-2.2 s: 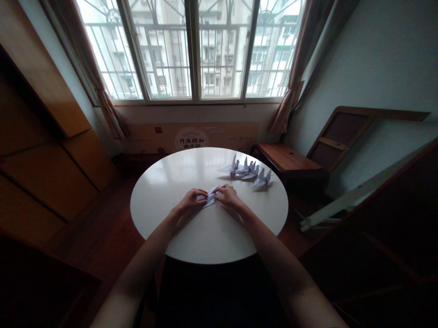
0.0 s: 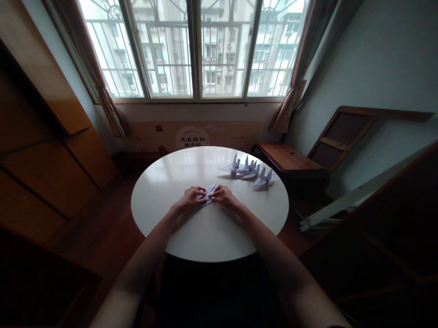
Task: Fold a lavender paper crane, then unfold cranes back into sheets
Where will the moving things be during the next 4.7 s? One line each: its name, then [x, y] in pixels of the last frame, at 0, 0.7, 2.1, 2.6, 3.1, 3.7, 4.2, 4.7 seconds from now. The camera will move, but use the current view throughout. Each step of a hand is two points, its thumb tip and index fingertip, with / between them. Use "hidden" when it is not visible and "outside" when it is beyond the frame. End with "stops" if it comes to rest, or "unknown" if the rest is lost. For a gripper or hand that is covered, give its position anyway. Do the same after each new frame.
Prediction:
left hand: [207, 201]/[208, 197] [207, 201]/[208, 196] [209, 209]/[209, 197] [208, 204]/[208, 195] stops

